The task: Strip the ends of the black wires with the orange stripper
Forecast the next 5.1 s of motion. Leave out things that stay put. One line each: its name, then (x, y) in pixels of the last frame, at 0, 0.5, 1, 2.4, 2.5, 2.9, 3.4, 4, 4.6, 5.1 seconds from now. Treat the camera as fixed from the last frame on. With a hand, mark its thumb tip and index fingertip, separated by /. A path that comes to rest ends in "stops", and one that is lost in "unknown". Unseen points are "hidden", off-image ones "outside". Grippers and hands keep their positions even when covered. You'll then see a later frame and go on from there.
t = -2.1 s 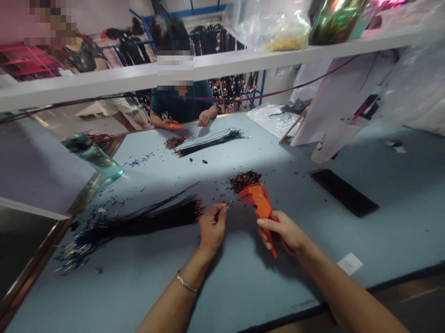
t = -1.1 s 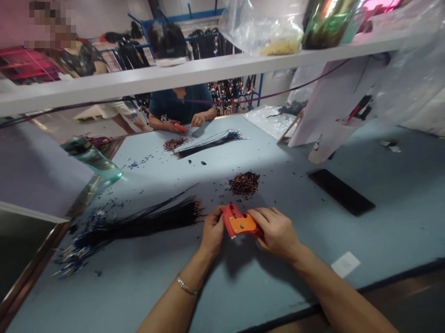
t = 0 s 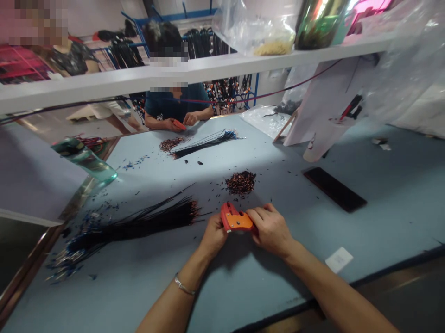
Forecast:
orange wire stripper: (241, 221) (240, 219) (254, 204) (247, 214) (249, 211) (257, 211) (268, 199) (246, 218) stops
left hand: (233, 224)/(233, 226) (230, 222)/(234, 225) (220, 210)/(224, 213) (212, 208)/(212, 207) (213, 210)/(214, 208) (223, 218)/(226, 217) (222, 219)/(227, 218) (209, 207)/(210, 207) (213, 209)/(213, 206) (212, 209)/(209, 201)
right hand: (242, 225)/(236, 217) (242, 223)/(240, 224) (242, 215)/(241, 210) (244, 234)/(229, 222) (246, 232)/(232, 220) (260, 243)/(238, 225) (257, 225)/(245, 205) (246, 245)/(232, 230) (244, 244)/(232, 232) (243, 241)/(232, 233)

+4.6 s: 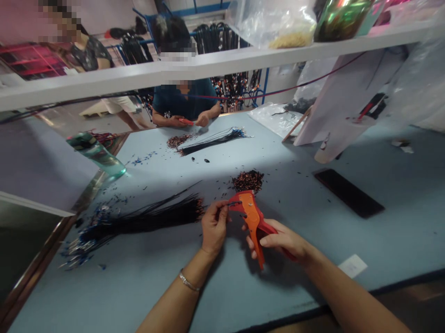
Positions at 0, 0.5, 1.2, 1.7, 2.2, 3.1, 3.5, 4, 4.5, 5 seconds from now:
orange wire stripper: (254, 219) (254, 219) (255, 220) (255, 219) (254, 219) (255, 217) (260, 213) (259, 209) stops
right hand: (251, 245)/(238, 231) (250, 241)/(238, 233) (247, 237)/(240, 233) (247, 238)/(241, 233) (244, 239)/(243, 235) (244, 232)/(249, 238) (252, 225)/(253, 229) (248, 231)/(243, 224) (246, 234)/(243, 230) (247, 234)/(243, 226)

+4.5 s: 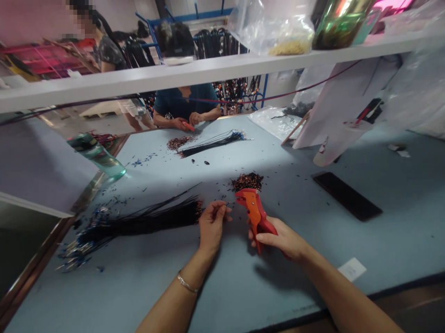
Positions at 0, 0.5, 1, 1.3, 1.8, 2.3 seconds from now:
orange wire stripper: (255, 214) (257, 212) (243, 222) stops
left hand: (216, 206)/(215, 206) (224, 211)/(223, 209) (231, 220)/(226, 216) (232, 222)/(230, 225) (231, 221)/(233, 226) (232, 219)/(231, 223)
right hand: (245, 237)/(243, 232) (247, 236)/(243, 228) (249, 234)/(239, 213) (249, 233)/(238, 212) (249, 234)/(239, 215) (248, 231)/(242, 222)

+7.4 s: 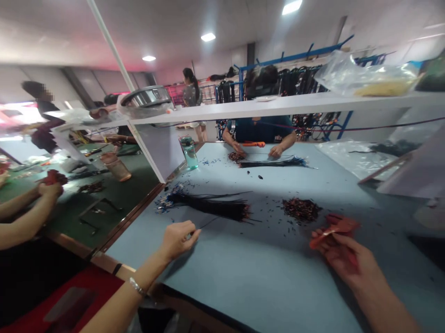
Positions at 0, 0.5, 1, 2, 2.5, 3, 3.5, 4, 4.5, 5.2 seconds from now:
orange wire stripper: (337, 235) (339, 233) (343, 236) (341, 235) (310, 235) (303, 236) (302, 237) (308, 233) (290, 235) (293, 233)
thin black wire: (207, 225) (227, 244) (224, 243) (231, 222) (226, 220) (223, 220) (224, 220) (228, 224) stops
left hand: (190, 230)/(181, 239) (194, 238)/(195, 236) (257, 247)/(256, 245) (270, 229)/(271, 228) (260, 215)/(265, 214) (263, 216)/(266, 215) (264, 218)/(267, 219) (271, 225)/(275, 227) (275, 226)/(275, 229) (278, 226)/(278, 226)
right hand: (321, 238)/(322, 230) (319, 235)/(319, 229) (319, 234)/(322, 230) (318, 235)/(319, 231) (299, 252)/(288, 240) (290, 255)/(284, 247) (287, 252)/(284, 250) (291, 249)/(290, 250) (289, 250)/(284, 229) (290, 245)/(285, 225)

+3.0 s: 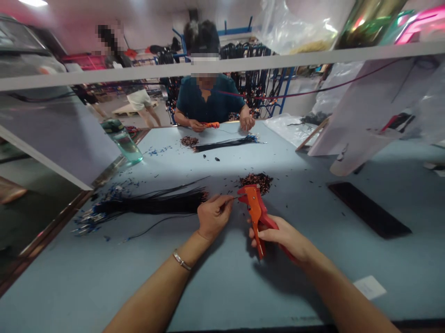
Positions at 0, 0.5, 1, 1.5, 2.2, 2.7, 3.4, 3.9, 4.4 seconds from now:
orange wire stripper: (257, 212) (256, 213) (260, 207) (247, 213) (249, 209) (248, 207) (249, 206) (292, 191) (262, 206)
left hand: (220, 201)/(224, 199) (221, 203)/(225, 203) (229, 208)/(233, 208) (233, 209)/(233, 211) (235, 208)/(235, 207) (236, 207)/(237, 206) (236, 205)/(238, 207) (222, 199)/(224, 199) (221, 200)/(223, 202)
right hand: (248, 235)/(242, 227) (244, 233)/(243, 230) (248, 228)/(248, 228) (247, 227)/(241, 208) (247, 222)/(241, 204) (249, 221)/(241, 205) (249, 218)/(245, 212) (275, 202)/(265, 192) (260, 223)/(243, 215)

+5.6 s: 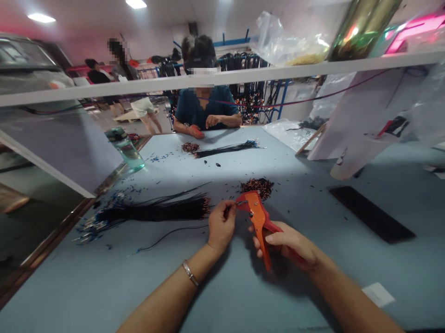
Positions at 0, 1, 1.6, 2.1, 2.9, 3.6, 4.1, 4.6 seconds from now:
orange wire stripper: (259, 219) (259, 220) (260, 218) (271, 206) (249, 219) (250, 218) (251, 216) (278, 199)
left hand: (225, 207)/(228, 208) (225, 208)/(228, 208) (225, 207)/(229, 207) (224, 206)/(225, 208) (235, 213)/(234, 214) (238, 218)/(234, 222) (238, 215)/(233, 224) (225, 206)/(225, 208)
right hand: (255, 240)/(243, 232) (249, 237)/(248, 237) (247, 233)/(253, 240) (261, 222)/(254, 218) (249, 231)/(244, 213) (252, 231)/(245, 218) (254, 231)/(246, 224) (259, 217)/(257, 211)

